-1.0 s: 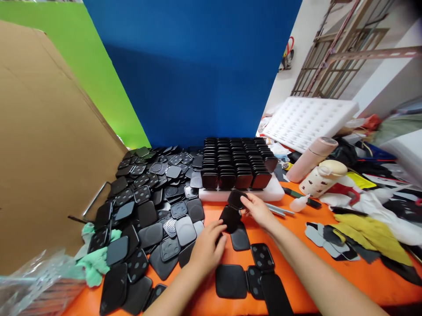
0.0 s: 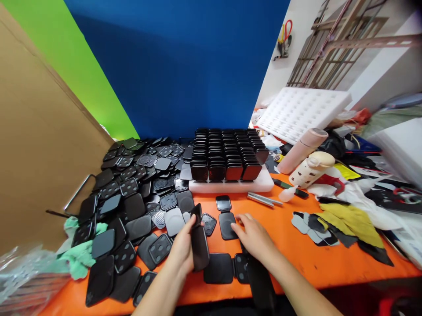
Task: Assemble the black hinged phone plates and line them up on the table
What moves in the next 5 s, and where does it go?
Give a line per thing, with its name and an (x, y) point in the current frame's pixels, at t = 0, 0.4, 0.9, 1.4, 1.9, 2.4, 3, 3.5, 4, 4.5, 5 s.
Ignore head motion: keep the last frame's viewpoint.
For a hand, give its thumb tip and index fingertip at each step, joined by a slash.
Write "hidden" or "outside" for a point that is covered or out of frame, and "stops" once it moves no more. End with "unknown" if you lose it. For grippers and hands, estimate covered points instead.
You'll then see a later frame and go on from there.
black hinged phone plate: (220, 231) (215, 242) (218, 241) (219, 240) (230, 223) (246, 222) (245, 213) (253, 198) (270, 155) (261, 159) hidden
black hinged phone plate: (226, 219) (226, 222) (229, 228) (228, 220) (254, 207) (269, 157) (260, 159) (267, 153) hidden hidden hidden
black hinged phone plate: (226, 269) (226, 269) (226, 269) (226, 269) (226, 269) hidden hidden hidden hidden hidden (243, 263)
right hand: (235, 222)/(235, 220) (227, 216)/(230, 215) (227, 218)/(231, 219) (229, 216)/(227, 208) (271, 209)/(265, 208) (272, 154)/(268, 155) (256, 158)/(257, 158) (276, 204)/(261, 203) (279, 155)/(274, 157) (261, 159)/(260, 159) (271, 185)/(266, 182)

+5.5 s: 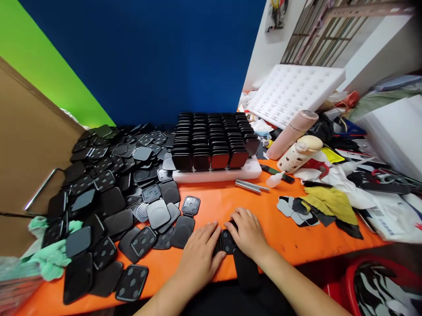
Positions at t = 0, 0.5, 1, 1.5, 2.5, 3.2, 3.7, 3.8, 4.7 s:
black hinged phone plate: (223, 244) (206, 236) (201, 246) (210, 243) (195, 264) stops
black hinged phone plate: (245, 259) (238, 247) (238, 254) stops
thick silver metal rod: (248, 187) (248, 187) (248, 187) (248, 186) (235, 188) (237, 195) (238, 198) (245, 197) (244, 192)
left hand: (220, 253)/(222, 229) (215, 244)/(206, 214) (201, 223)/(211, 224) (207, 235)/(210, 219) (224, 218)/(228, 208) (236, 196)/(233, 193) (235, 196)/(232, 193) (234, 195)/(231, 192) (246, 198)/(240, 191)
right hand: (227, 220)/(230, 220) (234, 203)/(237, 211) (251, 183)/(248, 182) (264, 191)/(258, 186) (234, 189)/(236, 186) (236, 193)/(237, 193) (238, 186)/(240, 187) (260, 178)/(258, 183) (261, 190)/(261, 192)

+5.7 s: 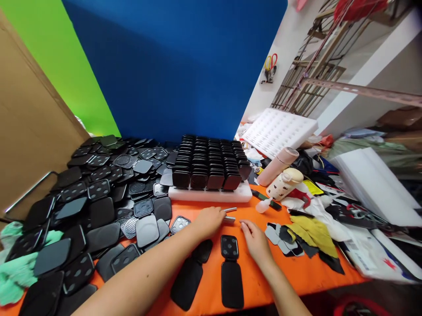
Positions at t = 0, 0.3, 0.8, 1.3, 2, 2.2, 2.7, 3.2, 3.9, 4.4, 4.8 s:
black hinged phone plate: (191, 275) (191, 275) (191, 275) (191, 275) (191, 275) (191, 275) (191, 275) (191, 275) (201, 261) (211, 258) (212, 268)
thick silver metal rod: (229, 215) (227, 210) (209, 196) (159, 196) (214, 233) (213, 233) (208, 241) (216, 227) (238, 268) (261, 282) (223, 279)
thin silver metal rod: hidden (228, 216) (214, 213) (199, 207) (209, 210) stops
left hand: (224, 221)/(224, 218) (226, 216)/(223, 213) (211, 198)/(211, 201) (165, 199)/(168, 199) (213, 241)/(221, 237) (212, 243)/(216, 234) (198, 233)/(203, 233) (176, 217)/(178, 223) (198, 279)/(198, 240) (201, 276)/(213, 242) (193, 310)/(212, 258)
right hand: (243, 222)/(239, 222) (233, 219)/(230, 216) (220, 214)/(216, 211) (220, 209)/(217, 208) (215, 233)/(212, 241) (214, 234)/(210, 240) (210, 247)/(206, 246) (244, 224)/(243, 223) (239, 237)/(229, 237) (220, 258)/(213, 261) (210, 276)/(212, 287)

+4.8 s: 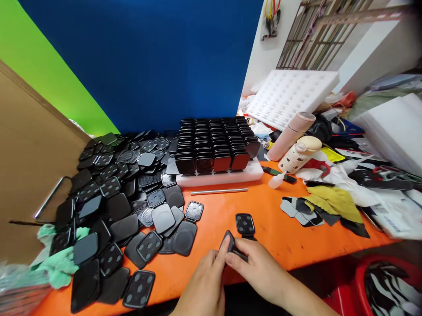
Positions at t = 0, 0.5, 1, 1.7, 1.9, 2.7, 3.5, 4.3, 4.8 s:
black hinged phone plate: (228, 246) (226, 253) (219, 254) (214, 260) (214, 260) (213, 254) (215, 245) (212, 251) (204, 263)
thick silver metal rod: (240, 255) (259, 263) (238, 244) (242, 247) (238, 250) (269, 260) (256, 251) (237, 247) (225, 240)
left hand: (215, 281)/(227, 237) (222, 281)/(228, 240) (230, 272)/(230, 243) (229, 281)/(230, 236) (230, 282)/(229, 238) (224, 267)/(224, 234) (227, 258)/(223, 226) (221, 274)/(225, 229) (221, 271)/(225, 240)
right hand: (227, 253)/(230, 263) (225, 253)/(231, 267) (229, 248)/(230, 254) (229, 254)/(231, 259) (226, 255)/(231, 259) (229, 242)/(226, 250) (220, 244)/(225, 257) (223, 250)/(228, 261) (224, 238)/(227, 251)

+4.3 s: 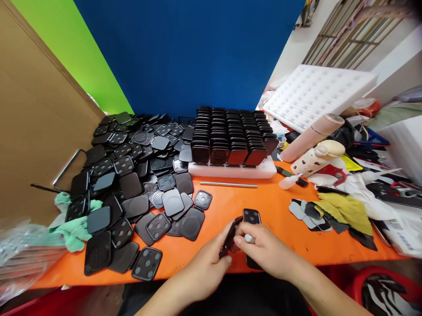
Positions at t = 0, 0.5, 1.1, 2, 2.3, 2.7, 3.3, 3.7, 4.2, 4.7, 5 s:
black hinged phone plate: (230, 239) (224, 248) (224, 229) (226, 230) (227, 229) (229, 241) (238, 232) (236, 236) (232, 237) (239, 252) (229, 245)
thick silver metal rod: (249, 239) (238, 230) (287, 255) (229, 231) (297, 266) (268, 264) (272, 272) (275, 278) (279, 285) (270, 287) (263, 276)
left hand: (230, 262)/(236, 221) (231, 258)/(235, 230) (223, 245)/(224, 214) (230, 240)/(231, 216) (229, 243)/(227, 213) (235, 237)/(243, 233) (229, 248)/(239, 223) (234, 249)/(242, 226) (233, 241)/(243, 229) (229, 261)/(250, 242) (234, 237)/(240, 235)
right hand: (235, 239)/(239, 251) (238, 229)/(239, 241) (228, 231)/(228, 241) (231, 231)/(230, 245) (229, 239)/(231, 249) (235, 223)/(236, 239) (240, 236)/(235, 245) (233, 237)/(238, 255) (244, 232)/(247, 252) (245, 235)/(248, 254) (249, 226)/(244, 244)

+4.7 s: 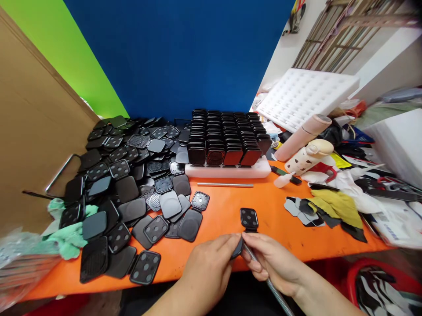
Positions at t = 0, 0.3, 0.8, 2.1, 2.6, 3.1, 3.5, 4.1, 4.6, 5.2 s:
black hinged phone plate: (237, 249) (227, 243) (226, 234) (237, 241) (245, 239) (249, 236) (254, 240) (228, 245) (226, 230) (221, 241)
thick silver metal rod: (267, 281) (260, 271) (267, 271) (253, 236) (256, 223) (265, 221) (270, 223) (267, 210) (292, 254) (263, 260)
left hand: (227, 259)/(247, 239) (232, 235)/(238, 233) (232, 236)/(238, 237) (222, 249)/(222, 255) (85, 288)/(95, 285) unknown
right hand: (242, 232)/(246, 251) (246, 224)/(241, 241) (237, 228)/(237, 246) (236, 233)/(241, 245) (241, 223)/(240, 232) (248, 220)/(249, 229) (254, 222)/(251, 229) (267, 210)/(254, 208) (234, 227)/(228, 233) (227, 237)/(228, 253)

